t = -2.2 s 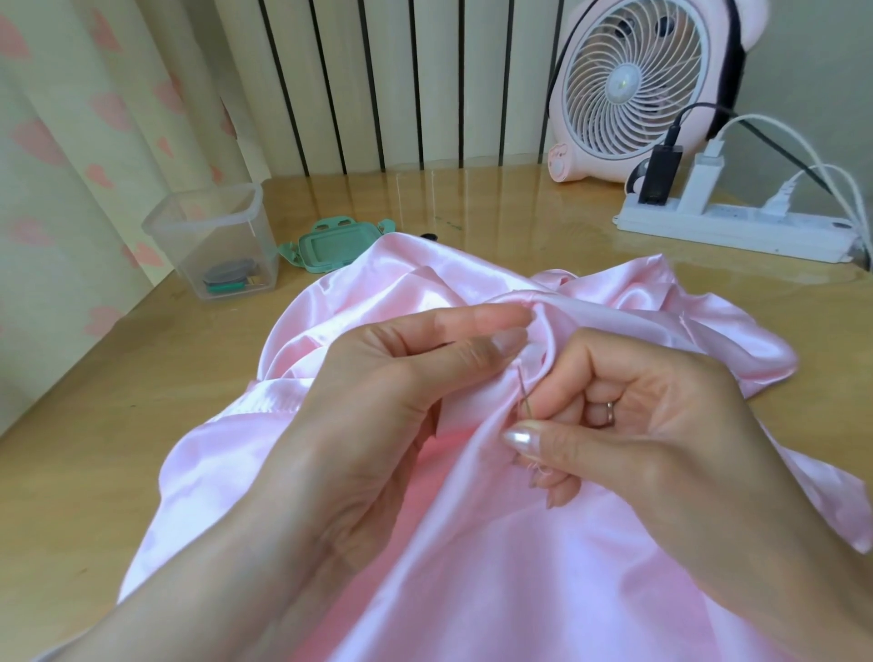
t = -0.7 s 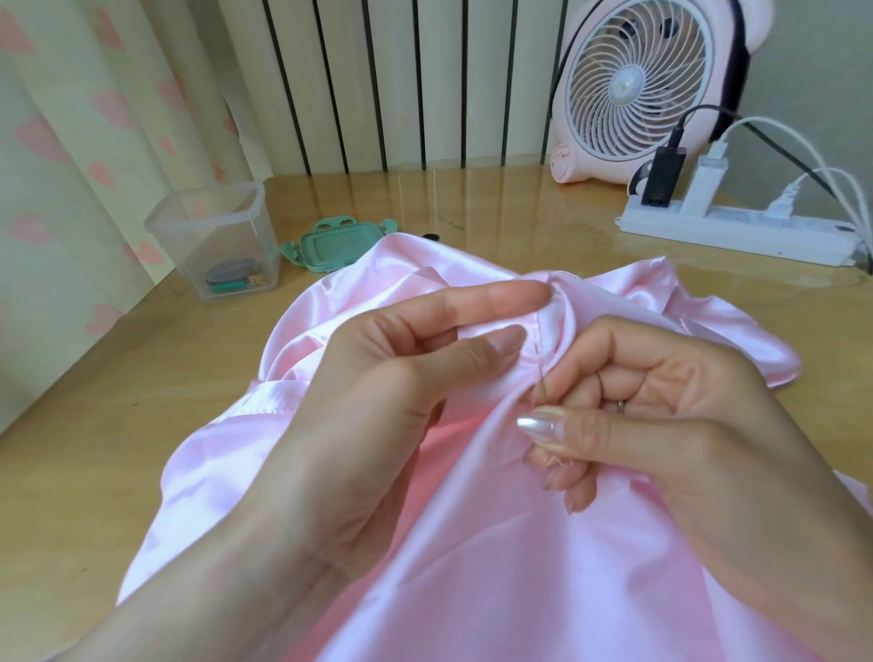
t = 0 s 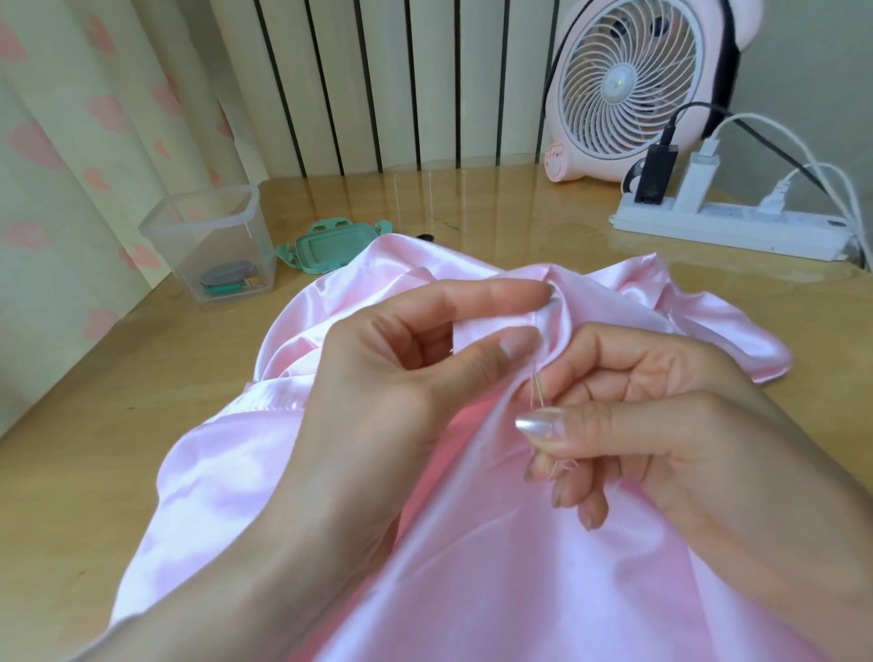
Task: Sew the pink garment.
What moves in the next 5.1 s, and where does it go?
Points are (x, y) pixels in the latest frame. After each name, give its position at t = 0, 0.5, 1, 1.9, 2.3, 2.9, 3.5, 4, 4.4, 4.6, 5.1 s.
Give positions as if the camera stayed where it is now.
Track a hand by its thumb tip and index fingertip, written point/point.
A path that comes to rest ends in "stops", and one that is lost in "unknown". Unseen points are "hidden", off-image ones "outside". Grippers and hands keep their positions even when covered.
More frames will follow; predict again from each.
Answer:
pink satin garment: (484, 464) (498, 470) (511, 475) (490, 465) (485, 466) (485, 467) (488, 466) (486, 463) (488, 458) stops
right hand: (533, 458)/(538, 428) (541, 461)/(540, 439) (533, 446)/(537, 424) (498, 450)/(534, 437) (523, 446)/(522, 420) (533, 452)/(514, 408) (496, 447)/(520, 416) (508, 446)/(525, 435) (528, 445)/(537, 427) (529, 445)/(545, 424) (518, 435)/(532, 418)

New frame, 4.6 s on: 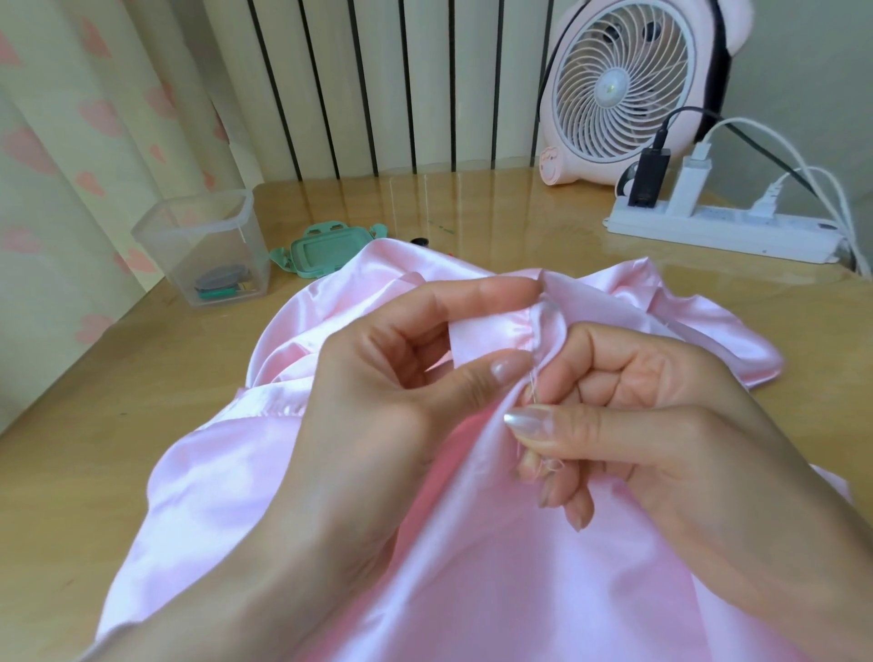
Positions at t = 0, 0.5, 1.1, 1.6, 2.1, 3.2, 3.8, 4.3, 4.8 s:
pink satin garment: (477, 464) (480, 463) (485, 467) (497, 476) (504, 476) (477, 470) hidden hidden hidden
sewing needle with pink thread: (532, 382) (530, 381) (537, 376) (542, 389) (538, 383) hidden (506, 392) (518, 375) (530, 358)
left hand: (537, 370)/(547, 298) (548, 387)/(557, 313) (530, 365)/(555, 302) (530, 356)/(590, 318) (543, 359)/(580, 310) (480, 359)/(509, 342) unknown
right hand: (517, 452)/(533, 431) (507, 441)/(521, 425) (512, 444)/(527, 424) (531, 461)/(564, 443) (526, 441)/(548, 428) unknown

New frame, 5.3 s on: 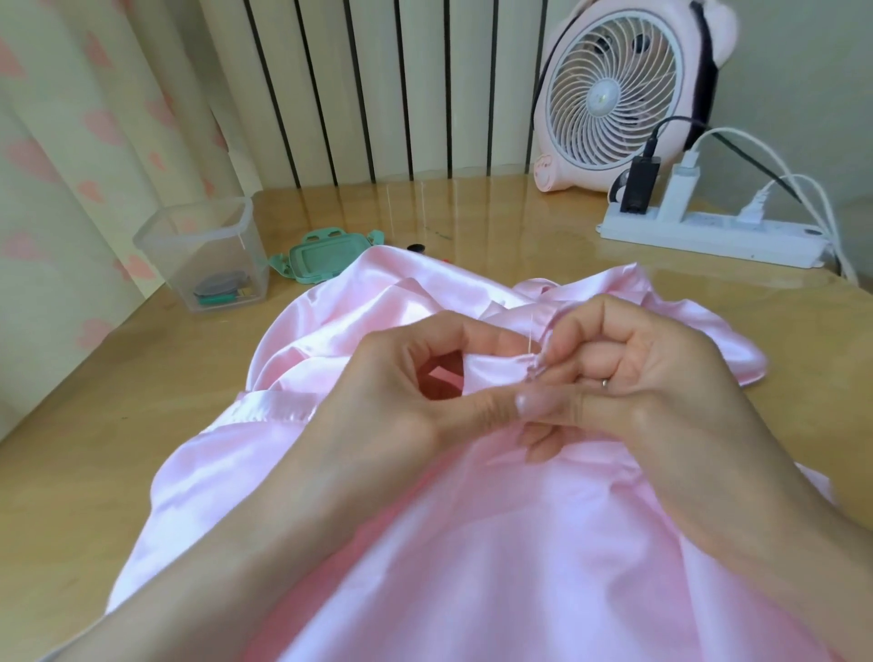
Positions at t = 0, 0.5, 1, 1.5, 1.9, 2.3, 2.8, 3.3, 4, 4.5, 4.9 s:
pink satin garment: (477, 464) (495, 481) (496, 480) (502, 485) (502, 492) (507, 500) (512, 481) (501, 492) (494, 488) (489, 477) (501, 498)
sewing needle with pink thread: (531, 344) (545, 382) (544, 358) (547, 360) (554, 368) (569, 349) (573, 338) (549, 382) (580, 331) (540, 341) (571, 343)
left hand: (561, 415)/(550, 351) (568, 443)/(550, 371) (577, 439)/(562, 336) (591, 467)/(570, 326) (585, 470)/(574, 335) (579, 480)/(576, 335) (606, 433)/(580, 321) (532, 459)/(544, 377) (546, 459)/(559, 383) (540, 432)/(530, 392) (559, 480)/(559, 393)
right hand: (515, 436)/(546, 385) (543, 391)/(537, 376) (533, 386)/(545, 390) (540, 348)/(546, 369) (521, 361)/(554, 380) (560, 351)/(570, 373) (566, 324)/(580, 341) (545, 361)/(553, 377) (580, 335)/(596, 354) (525, 367)/(535, 375) (568, 338)/(581, 356)

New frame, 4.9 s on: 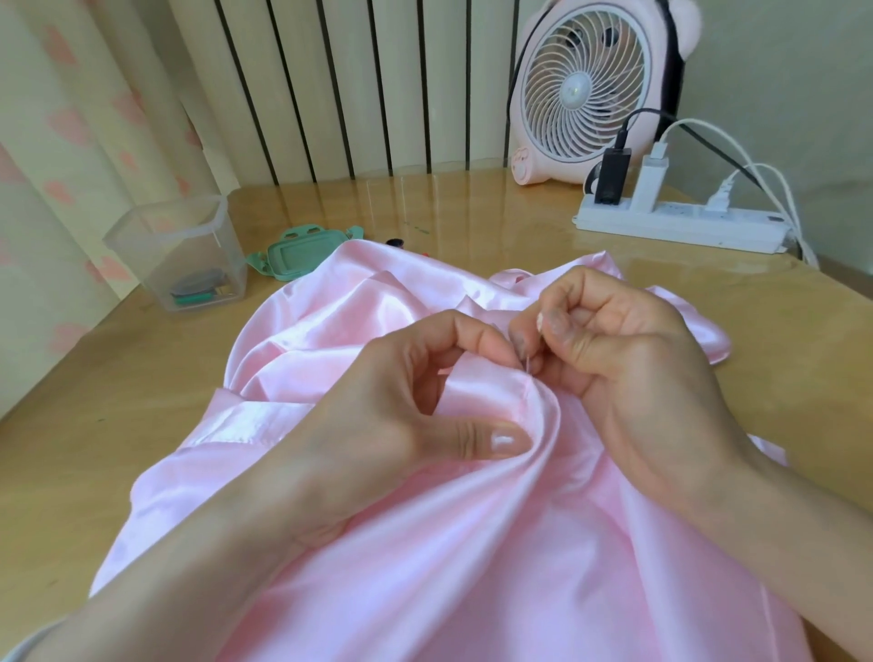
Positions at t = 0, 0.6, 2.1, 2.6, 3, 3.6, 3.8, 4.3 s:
pink satin garment: (471, 478) (472, 471) (469, 477) (470, 487) (469, 488) (465, 461) stops
sewing needle with pink thread: (536, 328) (557, 298) (592, 267) (597, 268) (601, 273) (562, 279) hidden hidden
left hand: (525, 458)/(525, 375) (528, 450)/(533, 384) (521, 441)/(544, 319) (522, 453)/(544, 330) (522, 456)/(554, 331) (499, 404)/(542, 329) (503, 429)/(532, 347) (476, 437)/(501, 351)
right hand: (533, 323)/(546, 340) (544, 300)/(552, 312) (595, 249)/(596, 274) (594, 261)/(597, 275) (586, 254)/(604, 273) (552, 300)/(570, 297) (538, 330)/(498, 315) (583, 395)/(586, 375)

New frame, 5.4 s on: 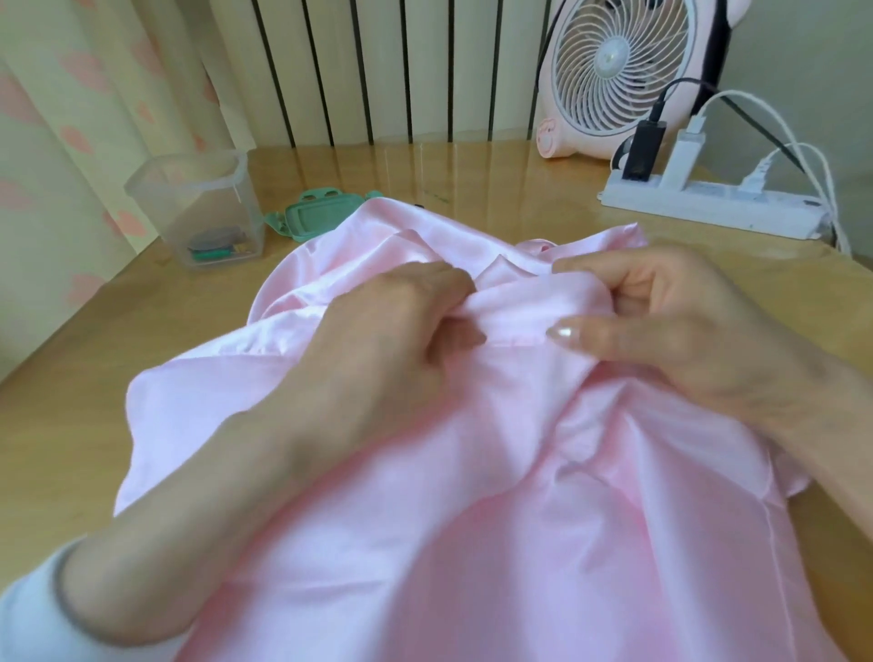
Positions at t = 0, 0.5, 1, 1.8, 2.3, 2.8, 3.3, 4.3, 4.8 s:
pink satin garment: (471, 444) (472, 423) (475, 415) (466, 389) (470, 407) (473, 414) (465, 406) (481, 399) (474, 398)
sewing needle with pink thread: hidden (585, 453) (585, 453) (585, 453) (581, 401) (585, 414) (610, 432) hidden hidden
left hand: (471, 322)/(449, 344) (480, 319)/(485, 287) (523, 384)/(508, 340) (498, 338)/(492, 343) (510, 353)/(505, 330) (500, 374)/(496, 342) (501, 365)/(487, 337) (491, 359)/(508, 311) (495, 365)/(518, 331)
right hand: (549, 349)/(553, 342) (510, 365)/(544, 345) (519, 377)/(539, 358) (545, 343)/(565, 350) (509, 348)/(530, 352) (531, 346)/(530, 352) (546, 337)/(560, 353) (644, 243)/(613, 256) (541, 368)/(520, 309)

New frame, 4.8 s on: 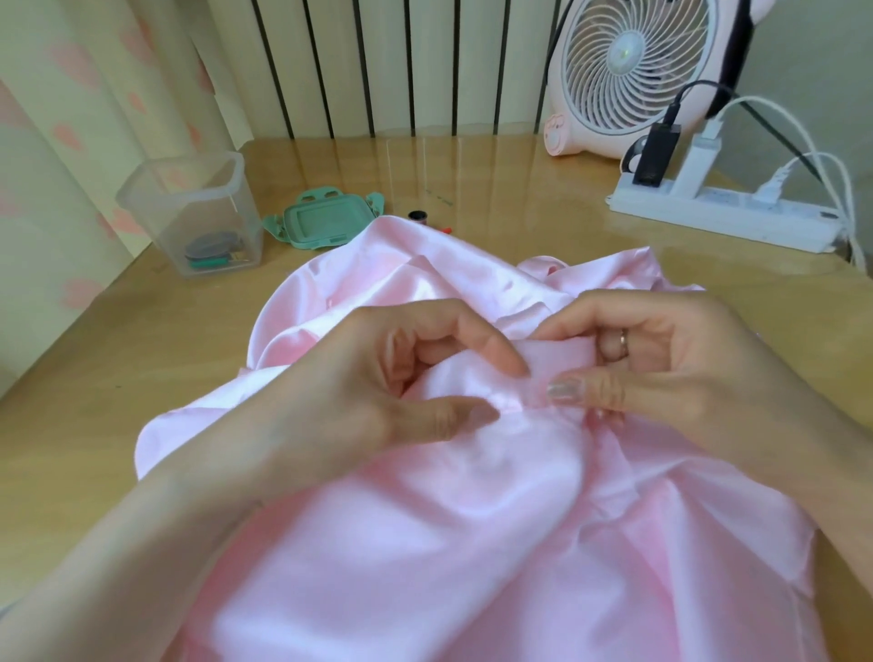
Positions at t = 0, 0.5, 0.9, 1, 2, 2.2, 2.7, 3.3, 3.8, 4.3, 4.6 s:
pink satin garment: (477, 457) (476, 461) (482, 465) (481, 464) (480, 468) (500, 472) (484, 445) (490, 433) (478, 444) stops
sewing needle with pink thread: hidden hidden hidden hidden hidden hidden (511, 402) (638, 263) (588, 262) (541, 261) hidden
left hand: (499, 420)/(525, 383) (508, 419)/(504, 393) (529, 429)/(531, 343) (525, 433)/(517, 340) (443, 474)/(464, 425) (502, 477)/(539, 403) (476, 379)/(510, 356) (487, 293)/(513, 303) (571, 258)/(543, 274) (515, 340)/(520, 338) (479, 370)/(499, 369)
right hand: (549, 438)/(527, 360) (591, 478)/(570, 443) unknown

